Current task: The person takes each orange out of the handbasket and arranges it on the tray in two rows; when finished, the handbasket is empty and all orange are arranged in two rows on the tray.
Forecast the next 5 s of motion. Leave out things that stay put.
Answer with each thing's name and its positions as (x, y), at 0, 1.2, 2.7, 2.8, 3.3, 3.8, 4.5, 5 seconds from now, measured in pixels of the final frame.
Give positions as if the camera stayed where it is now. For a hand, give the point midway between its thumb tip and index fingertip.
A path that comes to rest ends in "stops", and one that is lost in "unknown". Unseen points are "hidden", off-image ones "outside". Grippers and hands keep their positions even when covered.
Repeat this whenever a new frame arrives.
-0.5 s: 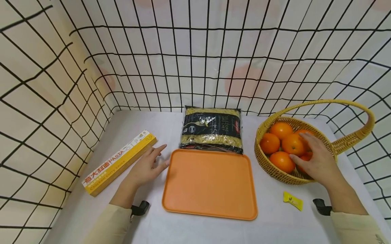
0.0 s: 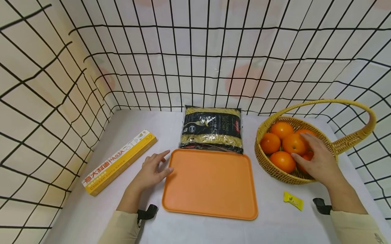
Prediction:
orange: (295, 144) (294, 145) (293, 145) (292, 146) (276, 151) (251, 156) (216, 162) (198, 167)
right hand: (298, 143) (295, 143) (296, 144) (295, 145) (281, 152) (255, 154) (218, 159) (199, 163)

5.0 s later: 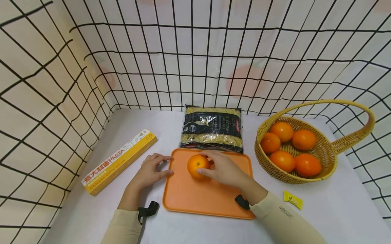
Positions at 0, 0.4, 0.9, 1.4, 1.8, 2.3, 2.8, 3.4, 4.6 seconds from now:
orange: (199, 167) (192, 163) (184, 157) (182, 155) stops
right hand: (200, 162) (193, 157) (187, 151) (183, 149) (182, 150) (181, 152) (185, 150) (200, 144) (254, 155)

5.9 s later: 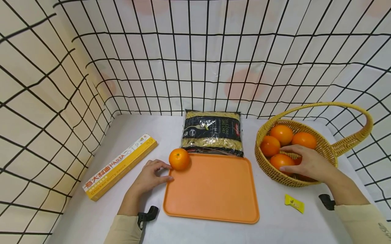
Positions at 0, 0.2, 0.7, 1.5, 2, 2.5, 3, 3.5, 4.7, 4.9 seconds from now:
orange: (282, 163) (282, 163) (282, 162) (282, 163) (283, 162) (284, 161) (284, 160) (284, 159) (256, 165) (250, 165)
right hand: (281, 159) (281, 159) (280, 160) (280, 161) (282, 161) (284, 159) (285, 157) (285, 156) (257, 164) (251, 165)

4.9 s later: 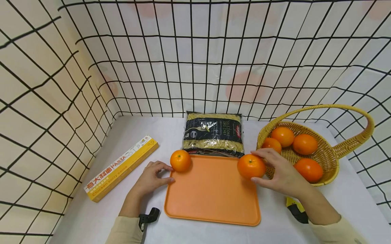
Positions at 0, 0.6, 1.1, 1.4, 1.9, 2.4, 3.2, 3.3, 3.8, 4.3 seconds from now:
orange: (251, 167) (233, 168) (221, 165) (217, 165) (213, 163) stops
right hand: (252, 166) (235, 167) (223, 164) (219, 163) (215, 160) (214, 159) (215, 158) (217, 157) (231, 155) (257, 157)

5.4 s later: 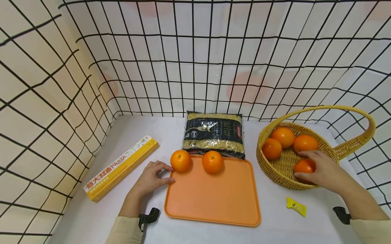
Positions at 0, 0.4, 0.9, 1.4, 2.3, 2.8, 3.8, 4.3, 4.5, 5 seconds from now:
orange: (305, 169) (305, 169) (305, 170) (305, 171) (299, 162) (288, 164) (249, 168) (242, 168) (243, 167) (245, 166)
right hand: (297, 163) (299, 165) (296, 169) (296, 168) (294, 158) (284, 161) (247, 166) (241, 165) (242, 164) (245, 163)

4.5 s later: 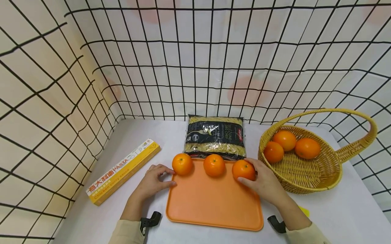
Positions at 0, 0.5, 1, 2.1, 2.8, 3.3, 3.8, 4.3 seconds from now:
right hand: (244, 168) (246, 166) (247, 168) (268, 160) (303, 151) (304, 147) stops

